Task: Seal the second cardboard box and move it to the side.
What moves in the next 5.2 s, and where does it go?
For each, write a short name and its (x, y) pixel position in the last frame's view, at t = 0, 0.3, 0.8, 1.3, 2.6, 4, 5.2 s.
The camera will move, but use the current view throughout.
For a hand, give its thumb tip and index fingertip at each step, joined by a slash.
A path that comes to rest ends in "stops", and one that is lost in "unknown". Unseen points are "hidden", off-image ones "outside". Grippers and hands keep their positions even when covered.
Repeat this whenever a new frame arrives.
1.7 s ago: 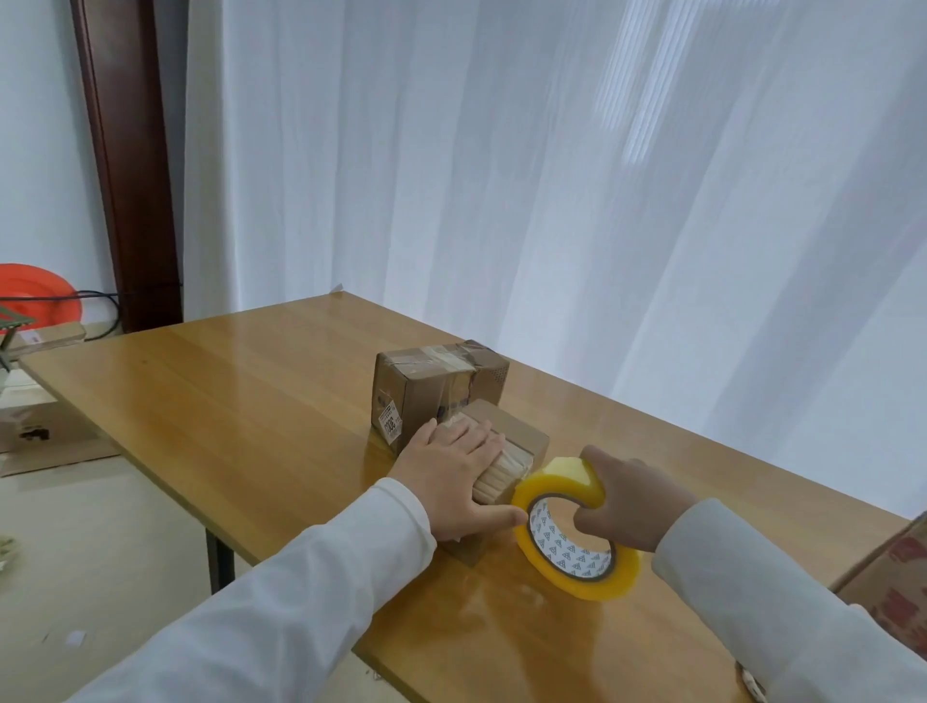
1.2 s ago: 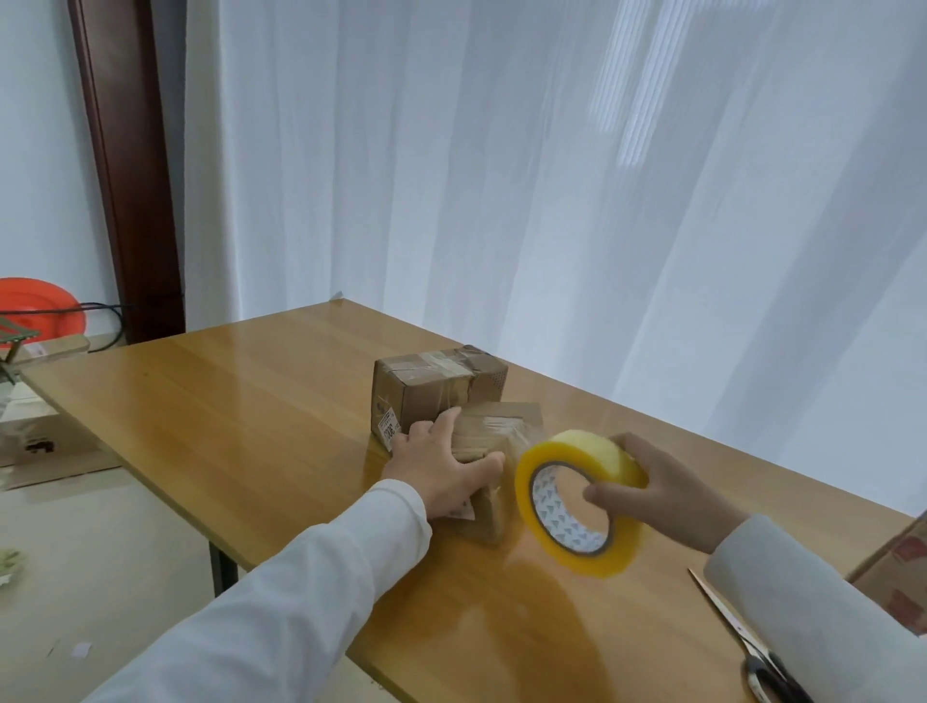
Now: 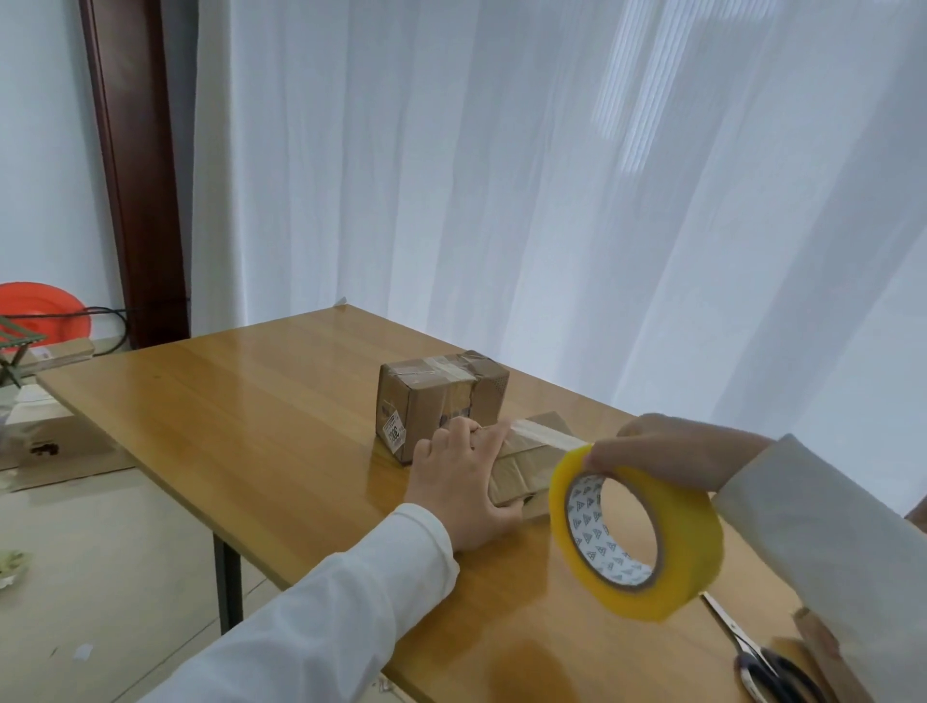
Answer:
small cardboard box with white shipping labels: (521, 467) (524, 486) (506, 470) (513, 463) (497, 468) (484, 474) (487, 483)
yellow packing tape roll: (634, 530) (599, 578) (605, 563) (593, 556) (606, 528) (566, 514) (583, 539)
left hand: (524, 491)/(507, 409) (524, 484)/(485, 402) (494, 429)/(458, 431) (503, 441)/(494, 388) (503, 434)/(469, 464) (500, 456)/(474, 414) (441, 435)/(445, 468)
right hand: (564, 459)/(595, 478) (543, 517)/(566, 521) (543, 509)/(570, 507) (543, 489)/(557, 524) (551, 450)/(582, 500) (561, 443)/(563, 500) (572, 459)/(580, 518)

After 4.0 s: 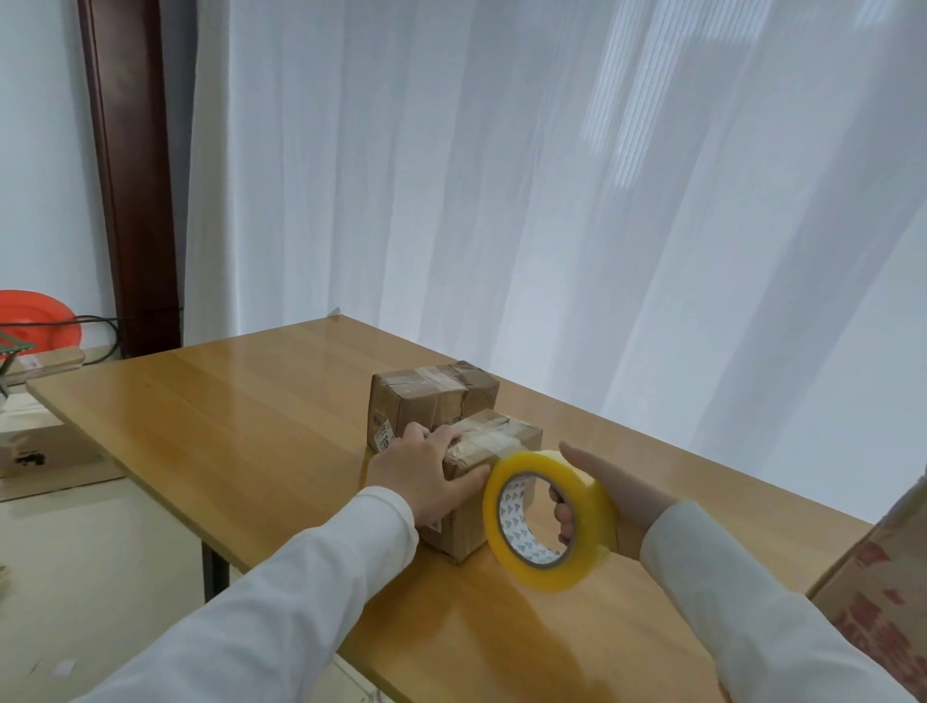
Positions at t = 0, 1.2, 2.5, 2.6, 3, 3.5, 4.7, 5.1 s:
small cardboard box with white shipping labels: (472, 483) (475, 492) (454, 473) (455, 474) (452, 477) (449, 477) (422, 452) (423, 453)
yellow packing tape roll: (547, 519) (566, 544) (548, 544) stops
black-handled scissors: hidden hidden hidden (722, 650) (688, 584) (534, 550) (624, 465) (669, 617)
left hand: (488, 464)/(463, 423) (431, 444)/(434, 476) (403, 437)/(416, 466) (404, 437)/(415, 466) (399, 439)/(415, 467) (397, 439)/(412, 467) (359, 442)/(403, 476) (361, 440)/(403, 470)
right hand: (547, 451)/(549, 507) (558, 467)/(566, 526) unknown

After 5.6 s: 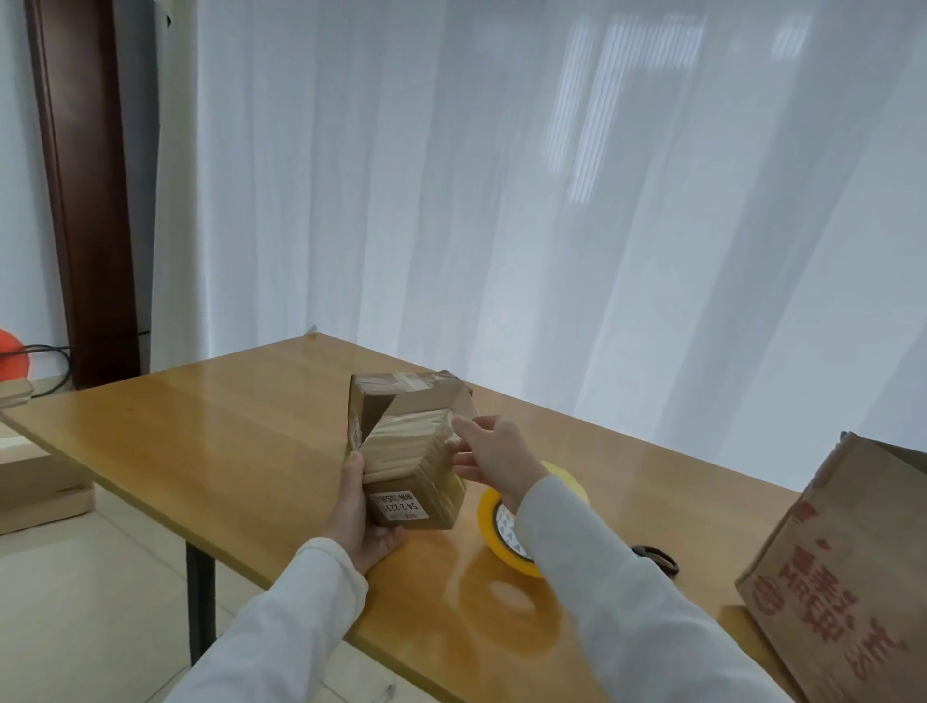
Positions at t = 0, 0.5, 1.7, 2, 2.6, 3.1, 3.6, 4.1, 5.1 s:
small cardboard box with white shipping labels: (413, 459) (408, 460) (356, 411) (386, 498) (380, 484) (365, 475) stops
yellow packing tape roll: (521, 522) (521, 522) (521, 522) (521, 522) (564, 529) (598, 529) (624, 511) (614, 515) (606, 518)
left hand: (362, 448)/(402, 473) (355, 452)/(400, 479) (364, 458)/(271, 369) (371, 570)/(351, 471) (386, 523)/(314, 432) (566, 490)/(533, 480) (584, 500)/(562, 489) (585, 519)/(565, 486) (576, 518)/(557, 504)
right hand: (454, 417)/(470, 421) (462, 429)/(466, 403) (541, 465)/(527, 462) (559, 462)/(574, 429) (569, 526)/(578, 495) (592, 540)/(612, 507) (619, 533)/(637, 499) (592, 544)/(621, 509) (586, 543)/(616, 507)

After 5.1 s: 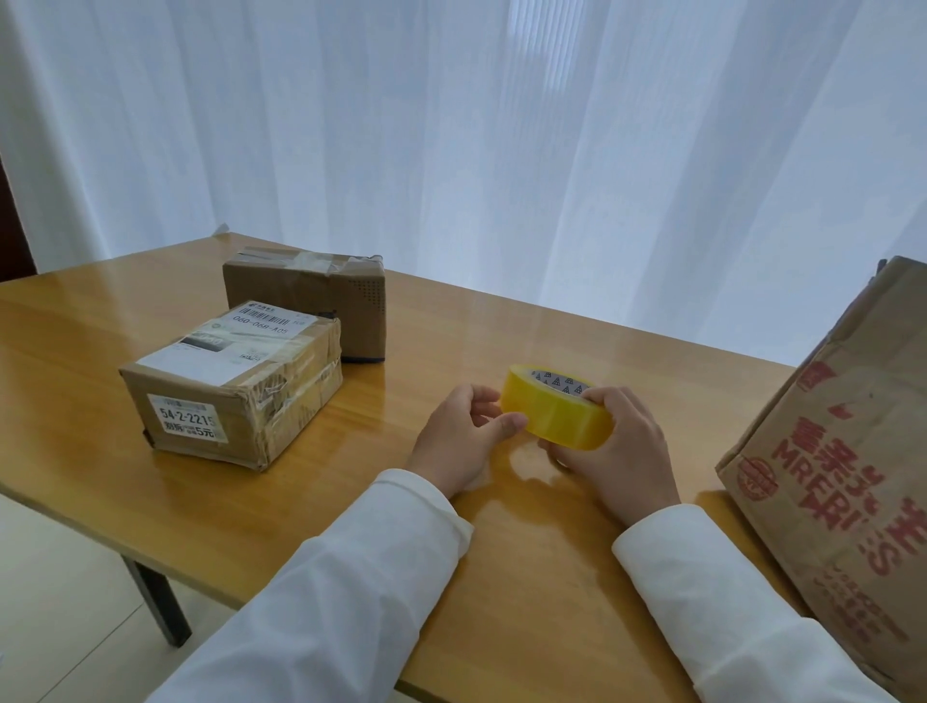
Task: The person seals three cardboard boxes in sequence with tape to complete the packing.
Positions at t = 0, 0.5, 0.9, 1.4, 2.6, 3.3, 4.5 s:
left hand: (525, 411)/(503, 398) (519, 410)/(504, 413) (513, 408)/(503, 398) (495, 405)/(498, 407) (524, 401)/(490, 379) (519, 407)/(503, 405) (513, 412)/(502, 411)

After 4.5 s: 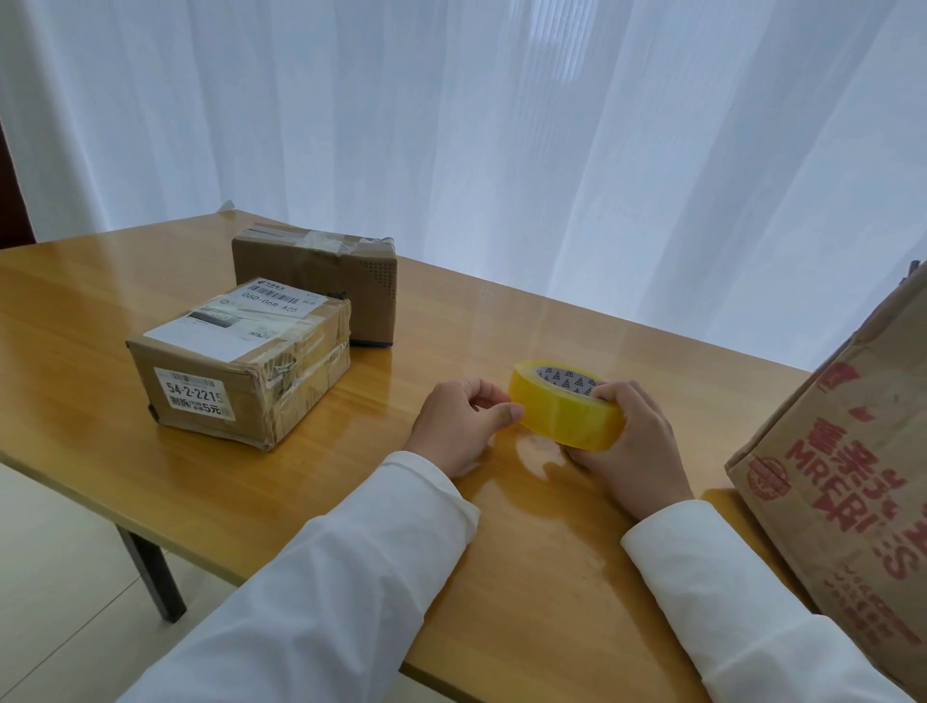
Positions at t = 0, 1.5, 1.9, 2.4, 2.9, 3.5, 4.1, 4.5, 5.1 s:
left hand: (524, 403)/(512, 401) (516, 396)/(511, 391) (504, 393)/(504, 402) (507, 390)/(505, 394) (524, 373)/(496, 396) (514, 380)/(492, 410) (498, 354)/(496, 394) (530, 371)/(510, 344) (514, 386)/(517, 380)
right hand: (557, 443)/(583, 397) (550, 434)/(577, 393) (547, 436)/(575, 396) (557, 436)/(580, 400) (550, 428)/(581, 391) (559, 438)/(582, 399) (566, 431)/(591, 398) (564, 420)/(600, 387) (561, 429)/(594, 394)

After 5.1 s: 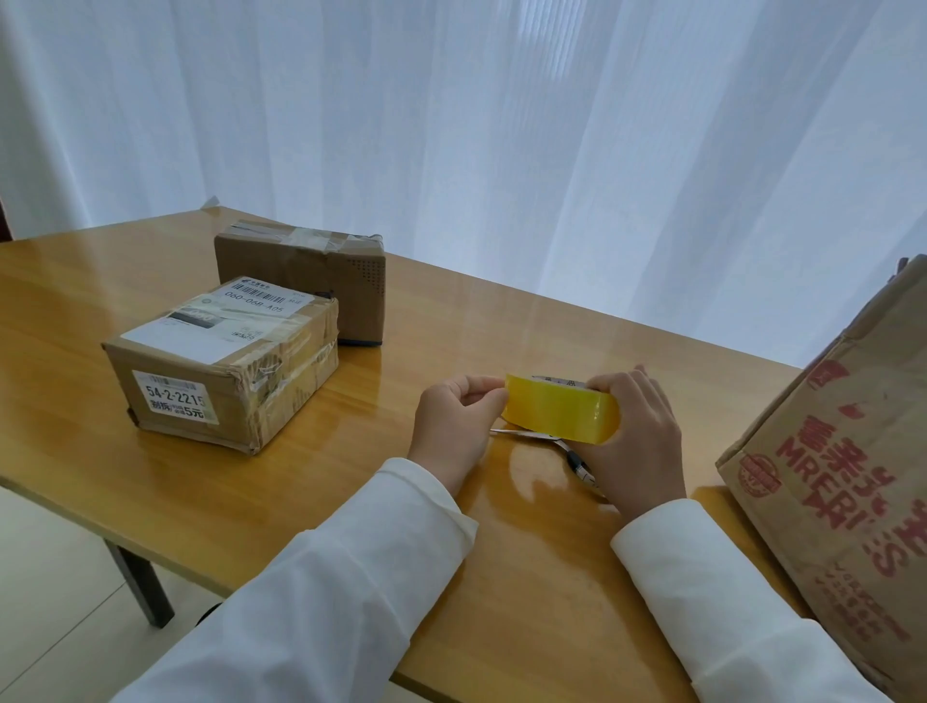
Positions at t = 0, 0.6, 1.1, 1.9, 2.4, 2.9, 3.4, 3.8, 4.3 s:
yellow packing tape roll: (561, 407) (569, 397) (578, 397) (622, 384) (603, 393) (611, 401) (598, 378) (589, 389) (582, 400)
left hand: (505, 386)/(508, 379) (515, 366)/(525, 366) (545, 360)/(541, 366) (567, 316)/(579, 341) (565, 362)/(542, 366) (570, 368)/(583, 374) (579, 280)/(587, 289) (537, 285)/(543, 306) (572, 299)/(565, 310)
right hand: (553, 429)/(586, 393) (565, 416)/(591, 384) (568, 419)/(596, 380) (605, 397)/(648, 378) (589, 418)/(623, 382) (596, 412)/(629, 377) (590, 380)/(629, 336) (581, 385)/(619, 345) (570, 396)/(608, 356)

